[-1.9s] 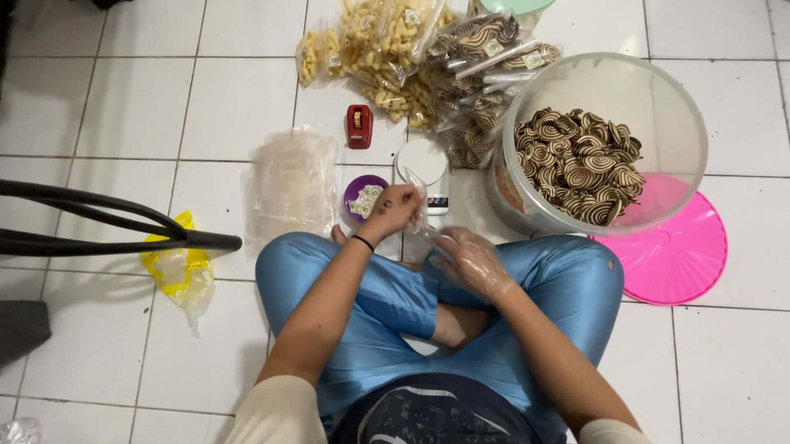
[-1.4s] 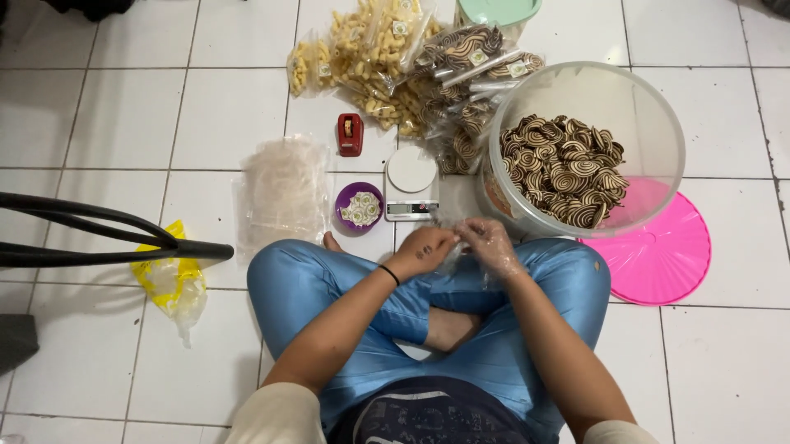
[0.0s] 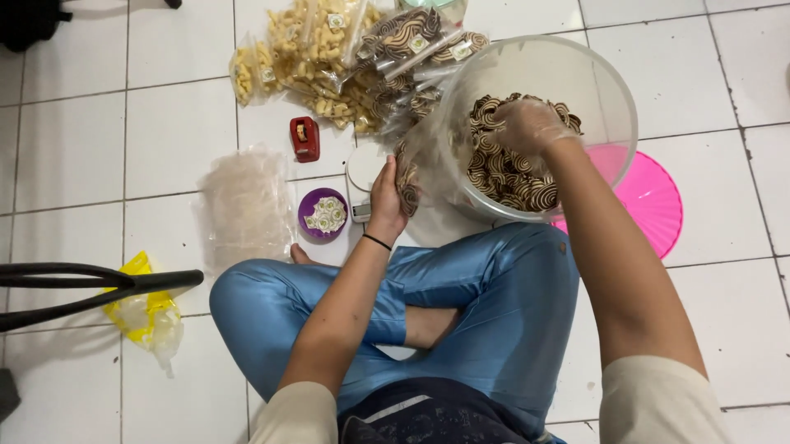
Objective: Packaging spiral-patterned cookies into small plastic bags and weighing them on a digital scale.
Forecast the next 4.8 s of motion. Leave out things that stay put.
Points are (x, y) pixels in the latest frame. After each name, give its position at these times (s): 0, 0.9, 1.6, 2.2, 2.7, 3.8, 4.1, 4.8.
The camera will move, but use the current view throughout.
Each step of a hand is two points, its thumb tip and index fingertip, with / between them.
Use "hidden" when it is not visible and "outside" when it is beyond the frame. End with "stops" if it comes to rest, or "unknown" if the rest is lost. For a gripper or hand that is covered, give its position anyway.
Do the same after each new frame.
clear plastic bag of spiral cookies: (422, 166) (419, 168) (416, 166) (382, 147) (370, 149) (380, 153) stops
left hand: (389, 157)/(401, 166) (389, 157)/(396, 173) (381, 157)/(392, 169) (345, 161)/(361, 158) (338, 171)/(322, 174) (347, 180)/(345, 176) (350, 182)/(349, 178) (360, 192)/(360, 190)
right hand: (489, 139)/(494, 122) (478, 171)/(476, 171) (472, 147)/(477, 142) (429, 137)/(444, 122) (384, 146)/(381, 151) (415, 195)/(419, 177) (413, 200)/(414, 184) (396, 181)/(400, 151)

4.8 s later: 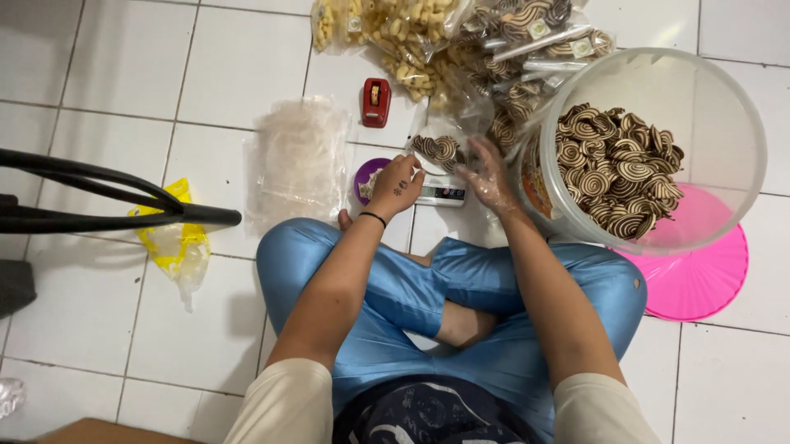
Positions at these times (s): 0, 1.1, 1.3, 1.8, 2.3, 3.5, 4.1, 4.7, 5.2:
clear plastic bag of spiral cookies: (444, 138) (457, 198) (460, 199) (459, 205) (473, 182) (472, 186) stops
left hand: (420, 173)/(418, 170) (461, 207)/(436, 213) (469, 194)/(438, 209) (459, 194)/(438, 213) (436, 143)/(463, 166) (442, 155)/(457, 165) (445, 156)/(460, 166) (447, 152)/(457, 163) (447, 155)/(452, 168)
right hand: (456, 169)/(467, 139) (457, 188)/(457, 192) (467, 189)/(465, 191) (473, 199)/(469, 182) (503, 174)/(492, 159) (545, 187)/(544, 181) (536, 177)/(546, 175) (570, 146)/(579, 135) (571, 146)/(579, 142)

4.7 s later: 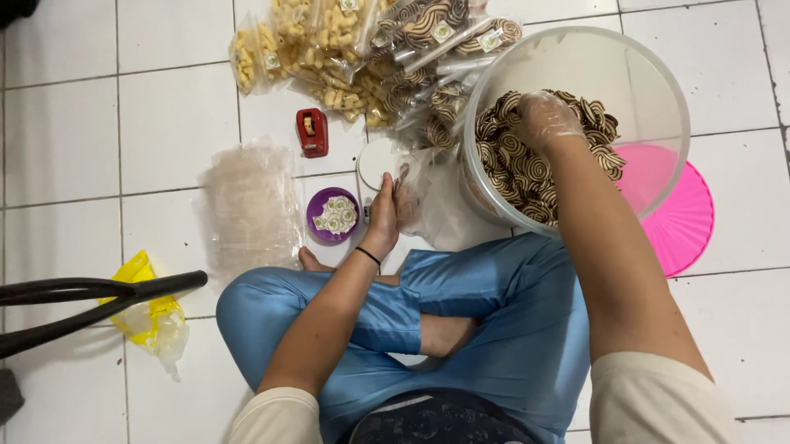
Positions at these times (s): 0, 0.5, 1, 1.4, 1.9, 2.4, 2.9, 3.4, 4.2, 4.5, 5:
clear plastic bag of spiral cookies: (422, 192) (420, 196) (422, 195) (427, 191) (425, 186) (410, 178) (390, 154) (389, 148) (390, 152) stops
left hand: (388, 168)/(404, 173) (388, 171)/(401, 178) (388, 169)/(395, 180) (393, 167)/(403, 177) (391, 162)/(401, 174) (375, 161)/(387, 170) (352, 157)/(372, 160) (346, 158)/(343, 166) (362, 174)/(362, 172) (373, 177)/(374, 176) (380, 181)/(380, 180)
right hand: (513, 131)/(520, 118) (513, 131)/(521, 125) (508, 127)/(511, 124) (510, 123)/(510, 124) (508, 122)/(512, 121) (464, 153)/(459, 148) (431, 163)/(446, 140) (402, 137)/(399, 146) (437, 184)/(437, 172) (429, 192)/(428, 183) (415, 175)/(431, 158)

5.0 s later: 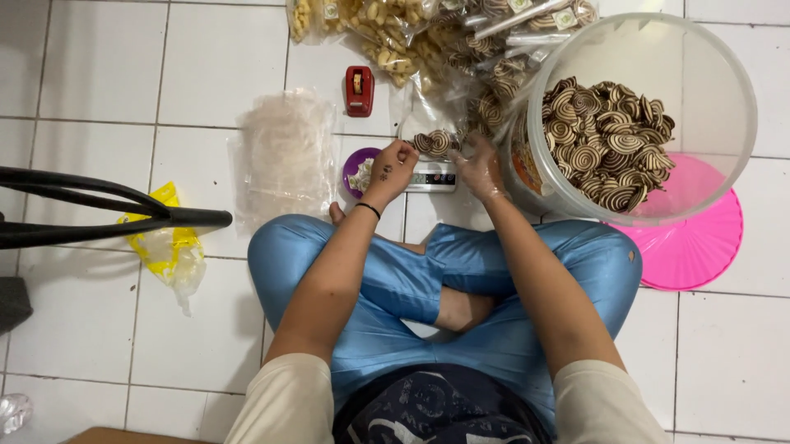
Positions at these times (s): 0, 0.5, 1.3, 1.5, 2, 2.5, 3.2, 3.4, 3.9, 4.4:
clear plastic bag of spiral cookies: (433, 128) (432, 139) (538, 100) (548, 94) (582, 89) (604, 89) (533, 72) (508, 76) (441, 113) (422, 127)
left hand: (414, 153)/(414, 153) (423, 145)/(421, 163) (519, 110)/(505, 89) (531, 100)/(515, 81) (558, 86)/(551, 73) (578, 76)/(570, 60) (509, 96)/(503, 77) (466, 83)/(480, 91) (391, 122)/(376, 116) (387, 137)/(387, 134)
right hand: (449, 153)/(467, 140) (447, 144)/(446, 145) (619, 96)/(605, 89) (577, 127)/(589, 89) (612, 120)/(603, 111) (615, 101)/(619, 102) (563, 132)/(574, 97) (553, 97)/(551, 101) (461, 130)/(463, 126) (452, 142)/(462, 122)

